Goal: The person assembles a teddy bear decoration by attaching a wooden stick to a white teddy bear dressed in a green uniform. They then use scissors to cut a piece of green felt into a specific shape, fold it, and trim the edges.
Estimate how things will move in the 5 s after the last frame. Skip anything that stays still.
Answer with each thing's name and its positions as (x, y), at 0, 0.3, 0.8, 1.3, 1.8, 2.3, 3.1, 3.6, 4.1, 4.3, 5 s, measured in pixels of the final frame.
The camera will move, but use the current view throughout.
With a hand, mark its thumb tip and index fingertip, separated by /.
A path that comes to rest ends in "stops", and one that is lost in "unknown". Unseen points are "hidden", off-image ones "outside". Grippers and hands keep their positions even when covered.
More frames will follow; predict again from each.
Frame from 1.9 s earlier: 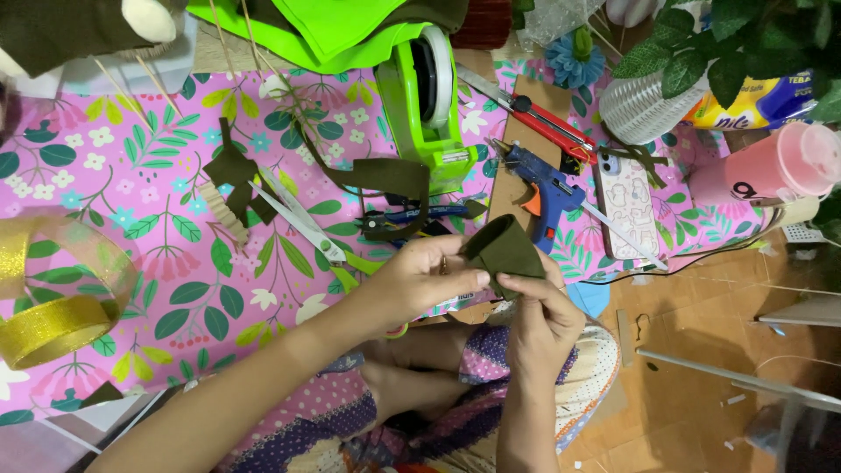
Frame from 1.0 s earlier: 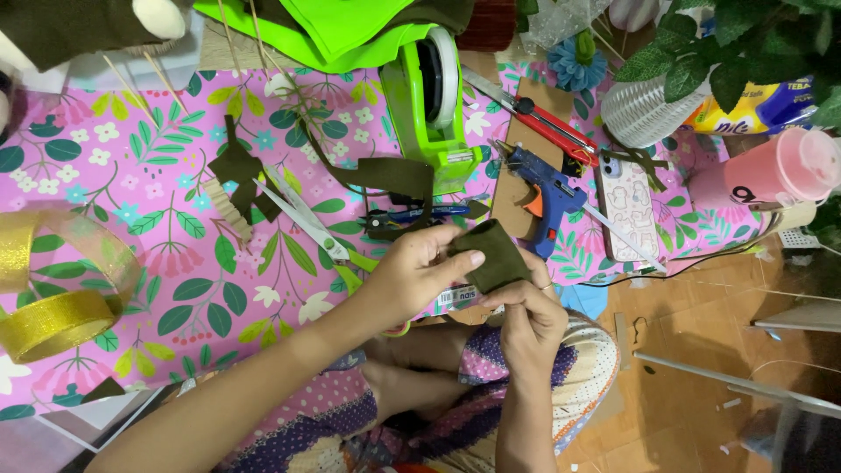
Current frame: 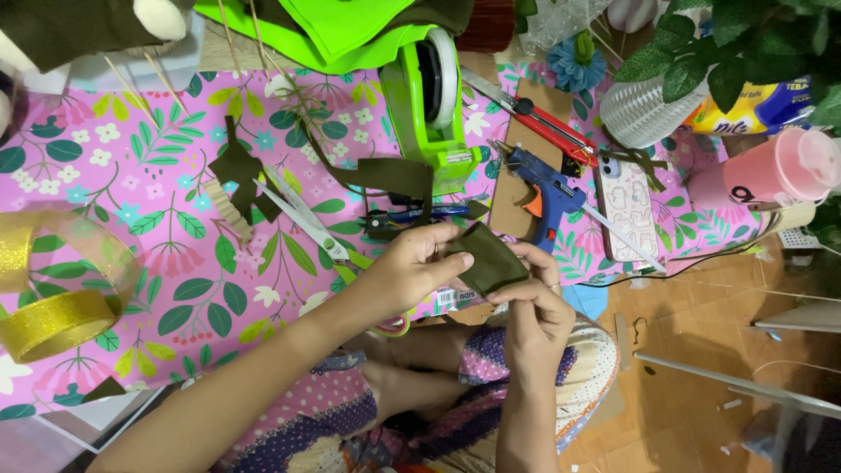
folded dark green felt piece: (489, 259) (493, 265) (500, 256) (480, 246) (483, 249) (475, 253) (483, 286) (493, 291) (483, 282) (481, 268) (284, 154)
left hand: (476, 256)/(490, 234) (477, 259)/(494, 234) (507, 281)/(503, 259) (501, 246)/(508, 246) (490, 259)/(490, 257) (483, 257)/(486, 237) (479, 265)/(481, 222) (507, 324)/(502, 276) (498, 289)/(456, 302) (495, 264)/(473, 285) (279, 116)/(304, 140)
right hand: (512, 281)/(492, 293) (518, 283)/(516, 255) (511, 280)/(527, 291) (504, 280)/(503, 270) (494, 292)/(492, 296) (503, 299)/(496, 292) (505, 303)/(498, 287) (525, 293)/(517, 287) (521, 289)/(510, 278) (511, 280)/(503, 268) (383, 303)/(373, 272)

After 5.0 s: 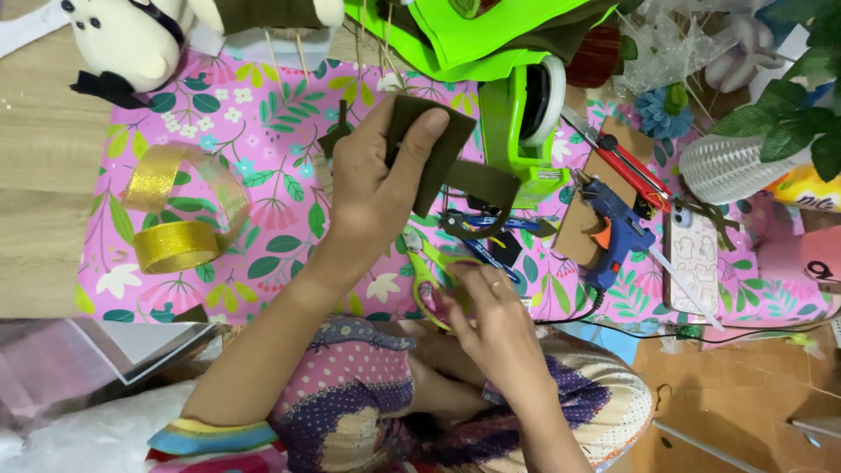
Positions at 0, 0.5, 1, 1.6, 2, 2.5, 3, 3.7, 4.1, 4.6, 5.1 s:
folded dark green felt piece: (427, 147) (430, 154) (444, 158) (436, 170) (463, 202) (479, 232) stops
lime green handled scissors: (415, 247) (411, 245) (428, 267) (552, 251) (531, 273) (505, 280) (506, 280) (504, 276) (505, 271) stops
left hand: (439, 114)/(443, 138) (431, 128)/(441, 146) (435, 149)/(426, 139) (452, 164)/(454, 155) (474, 185)/(487, 189) (493, 221)/(478, 232) (491, 250)/(477, 198) (487, 256)/(487, 260) (489, 246)/(502, 240) (489, 242)/(503, 240) (494, 245)/(511, 235)
right hand: (449, 303)/(446, 272) (427, 295)/(443, 255) (460, 310)/(454, 282) (523, 312)/(532, 280) (529, 351)/(501, 291) (514, 366)/(488, 301) (511, 358)/(498, 304) (500, 360)/(509, 297) (496, 357)/(510, 291) (499, 358)/(527, 288) (499, 359)/(526, 288)

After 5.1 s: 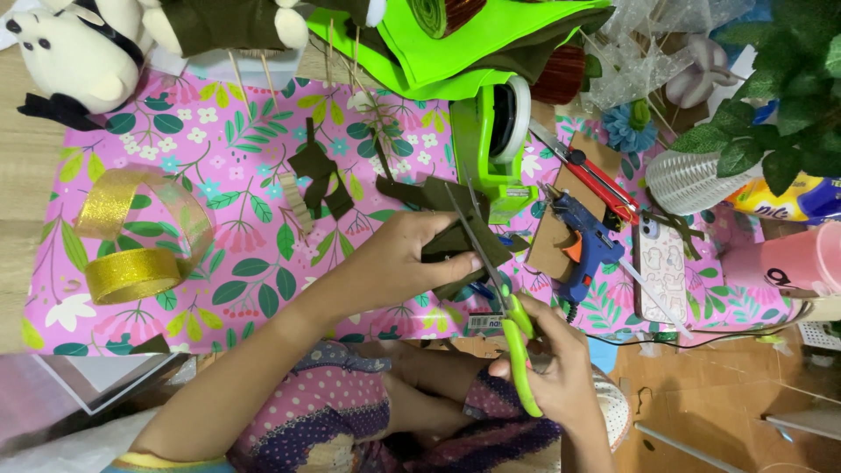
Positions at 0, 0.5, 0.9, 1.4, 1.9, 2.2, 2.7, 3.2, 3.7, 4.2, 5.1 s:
folded dark green felt piece: (467, 250) (468, 256) (471, 251) (476, 254) (477, 257) (474, 255) (478, 261) (477, 258) (483, 261) (482, 263) (484, 270)
lime green handled scissors: (497, 282) (495, 285) (505, 284) (504, 280) (504, 283) (503, 284) (506, 287) (508, 286) (509, 288) (507, 291) (503, 298)
left hand: (481, 257)/(497, 247) (480, 266)/(440, 275) (481, 246)/(462, 254) (487, 246)/(505, 232) (489, 249)/(510, 233) (486, 247)/(505, 238) (495, 257)/(491, 264) (487, 239)/(485, 253) (496, 239)/(479, 262) (496, 243)/(475, 266) (498, 247)/(500, 257)
right hand: (488, 368)/(512, 296) (482, 366)/(507, 296) (491, 360)/(520, 295) (483, 359)/(511, 292) (487, 362)/(509, 295) (484, 363)/(506, 295) (487, 365)/(502, 293) (486, 358)/(514, 291) (484, 362)/(500, 296) (488, 367)/(486, 304) (480, 368)/(491, 300)

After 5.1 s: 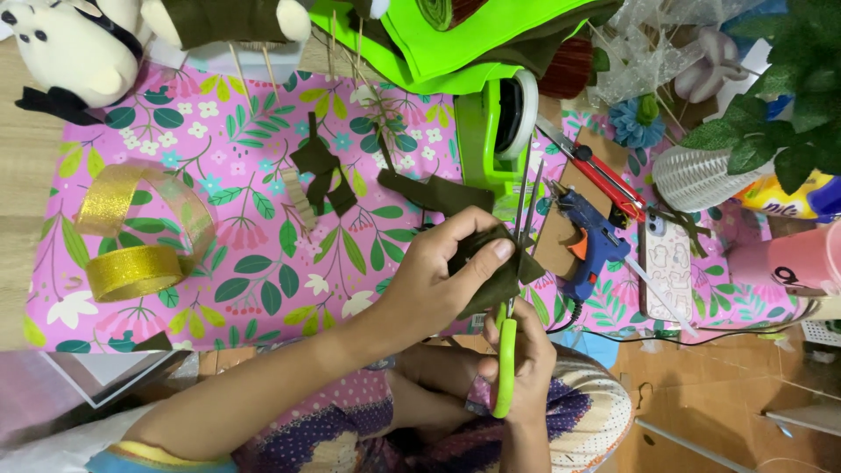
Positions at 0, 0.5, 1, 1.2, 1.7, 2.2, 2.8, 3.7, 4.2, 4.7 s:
folded dark green felt piece: (493, 268) (492, 273) (484, 270) (485, 270) (486, 274) (482, 271) (474, 263) (247, 135) (392, 183) (440, 231)
lime green handled scissors: (510, 296) (512, 299) (509, 291) (510, 291) (508, 293) (503, 290) (497, 286) (386, 283) (290, 267) (290, 267)
left hand: (507, 245)/(509, 255) (507, 249)/(509, 253) (502, 242)/(501, 250) (502, 243)/(502, 250) (503, 247)/(498, 257) (500, 243)/(494, 253) (493, 234)/(490, 247) (152, 110)/(199, 97) (299, 152)/(358, 119) (445, 254)/(436, 172)
right hand: (487, 366)/(497, 297) (489, 372)/(489, 311) (482, 362)/(488, 295) (482, 361)/(489, 296) (482, 360)/(482, 306) (482, 357)/(483, 300) (471, 349)/(481, 296) (399, 330)/(409, 298) (410, 277)/(432, 212) (452, 274)/(466, 211)

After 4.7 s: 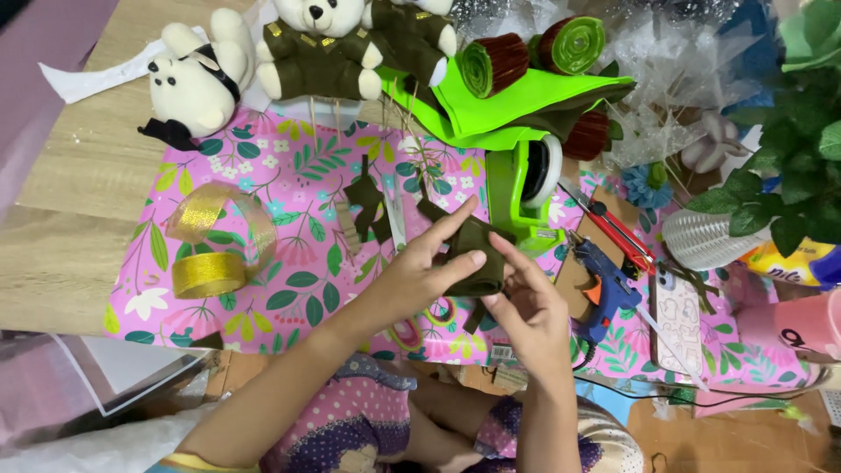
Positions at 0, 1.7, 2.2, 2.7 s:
folded dark green felt piece: (473, 258) (292, 233) stops
white teddy bear with black cap: (197, 81) (197, 81) (189, 63) (176, 60)
left hand: (485, 269)/(478, 205) (283, 178)/(230, 115) (218, 91)/(139, 86) (194, 87)/(139, 90)
right hand: (485, 292)/(500, 239) (497, 442)/(479, 438) unknown

